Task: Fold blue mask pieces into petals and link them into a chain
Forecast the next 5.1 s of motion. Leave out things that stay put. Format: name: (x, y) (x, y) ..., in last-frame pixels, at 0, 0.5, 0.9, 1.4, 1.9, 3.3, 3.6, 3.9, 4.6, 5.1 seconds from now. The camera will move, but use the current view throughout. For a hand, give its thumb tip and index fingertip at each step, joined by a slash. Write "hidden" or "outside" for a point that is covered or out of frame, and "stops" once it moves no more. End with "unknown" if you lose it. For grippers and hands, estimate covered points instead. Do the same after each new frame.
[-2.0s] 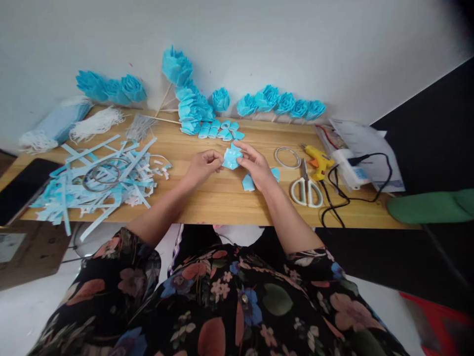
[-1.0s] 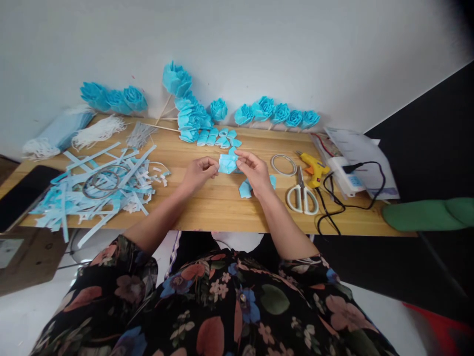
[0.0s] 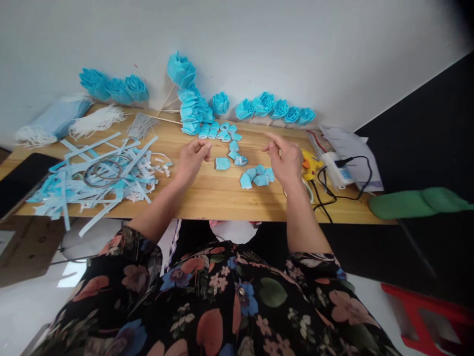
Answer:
blue mask petal with white strip: (241, 160) (241, 160) (237, 156) (215, 147) (219, 152) (228, 154) (228, 155) (220, 141) (222, 142) (223, 144)
left hand: (213, 143)/(209, 148) (210, 140)/(210, 151) (213, 144)/(214, 153) (215, 148)/(212, 155) (219, 152)/(216, 160) (225, 158)/(220, 162) (225, 156)/(220, 161) (217, 145)/(211, 151) (220, 152)/(220, 150) (218, 153)/(221, 154)
right hand: (270, 143)/(261, 135) (245, 160)/(242, 152) (244, 161)/(245, 159) (220, 149)/(218, 143) (223, 153)/(224, 160) (222, 148)/(231, 156) (228, 142)/(233, 156) (226, 143)/(229, 154) (223, 150)/(225, 156) (224, 152)/(226, 157)

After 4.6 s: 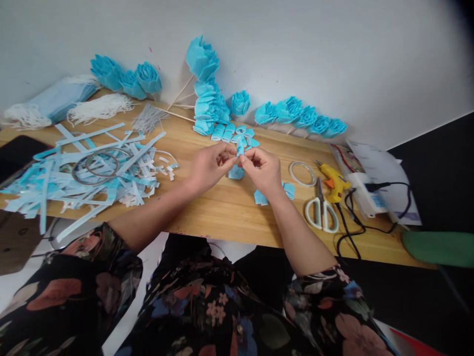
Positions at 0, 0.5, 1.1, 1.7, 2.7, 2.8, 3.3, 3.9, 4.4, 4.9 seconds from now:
blue mask petal with white strip: (241, 147) (241, 150) (239, 145) (233, 147) (234, 155) (234, 155) (233, 152) (230, 143) (236, 147) (236, 147)
left hand: (236, 159)/(235, 157) (233, 159)/(236, 161) (190, 135)/(186, 138) (207, 156)/(203, 165) (228, 171)/(235, 171) (226, 170)/(233, 171) (221, 159)/(225, 145) (230, 145)/(223, 153) (234, 151)/(228, 165) (237, 154)/(232, 165)
right hand: (240, 157)/(240, 164) (240, 159)/(242, 165) (243, 154)/(245, 159) (237, 157)/(239, 162) (237, 161)/(237, 167) (238, 160)/(237, 167) (236, 158)/(236, 161) (247, 148)/(244, 137) (240, 155)/(239, 138) (239, 156)/(238, 141)

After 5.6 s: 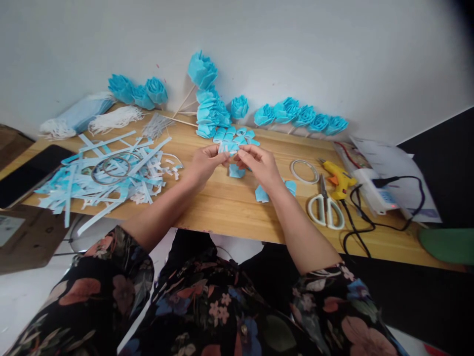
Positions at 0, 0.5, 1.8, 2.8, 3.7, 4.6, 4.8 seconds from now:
blue mask petal with white strip: (229, 148) (232, 149) (235, 158) (234, 146) (235, 151) stops
left hand: (231, 153)/(229, 159) (231, 154)/(227, 161) (234, 156)/(230, 160) (221, 137)/(216, 148) (232, 159)/(233, 161) stops
right hand: (236, 151)/(235, 153) (236, 156)/(243, 162) (233, 160)/(237, 164) (240, 153)/(241, 160) (238, 158)/(237, 162) stops

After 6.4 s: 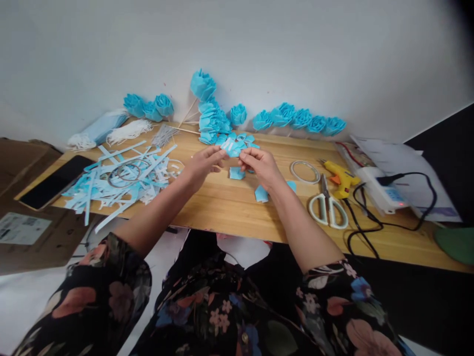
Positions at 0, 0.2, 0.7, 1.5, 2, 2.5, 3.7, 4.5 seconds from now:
blue mask petal with white strip: (232, 148) (231, 150) (234, 156) (237, 154) (237, 157) (237, 157) (230, 158) (233, 158)
left hand: (228, 151)/(225, 155) (230, 148)/(224, 155) (234, 152)/(228, 157) (235, 153)/(235, 153) (232, 155)/(234, 159) (231, 156)/(233, 160) (232, 151)/(226, 158) (227, 147)/(223, 153)

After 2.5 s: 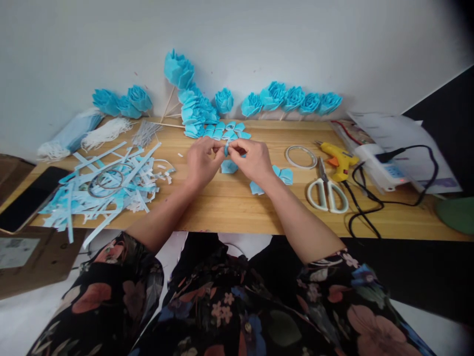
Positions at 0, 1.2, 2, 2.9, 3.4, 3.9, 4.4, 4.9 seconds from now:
blue mask petal with white strip: (227, 149) (218, 152) (222, 151) (223, 155) (222, 155) (223, 148) (236, 141) (239, 138)
left hand: (220, 149)/(222, 154) (219, 144)/(215, 152) (213, 140)/(210, 148) (216, 150)/(220, 153) (216, 147)/(218, 152) (164, 163)/(161, 170) (213, 159)/(215, 159) (220, 162)/(221, 163)
right hand: (230, 149)/(226, 153) (226, 148)/(227, 155) (227, 146)/(227, 150) (225, 150)/(224, 154) (225, 149)/(226, 154) (228, 147)/(228, 146) (240, 136)/(237, 136) (243, 131)/(239, 128)

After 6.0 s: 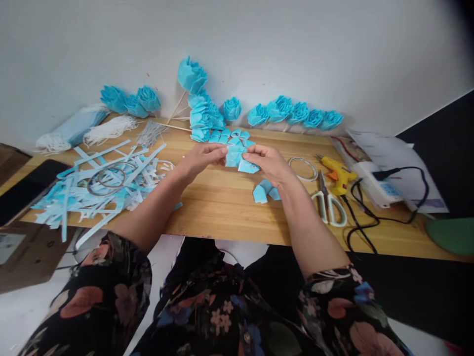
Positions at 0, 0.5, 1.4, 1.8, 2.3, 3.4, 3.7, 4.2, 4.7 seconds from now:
blue mask petal with white strip: (248, 165) (237, 167) (236, 169) (236, 168) (245, 166) stops
left hand: (231, 150)/(227, 158) (225, 154)/(224, 161) (232, 160)/(231, 163) (234, 162)/(232, 162) (226, 149)/(224, 150) (228, 142)/(226, 155) (228, 146)/(222, 157) (228, 147)/(223, 160) (231, 147)/(226, 161)
right hand: (239, 155)/(243, 157) (233, 155)/(234, 147) (232, 160)/(231, 143) (234, 157)/(231, 143) (243, 141)/(242, 155) (241, 153)/(240, 156) (237, 155)/(236, 158) (238, 153)/(237, 156) (241, 152)/(240, 156)

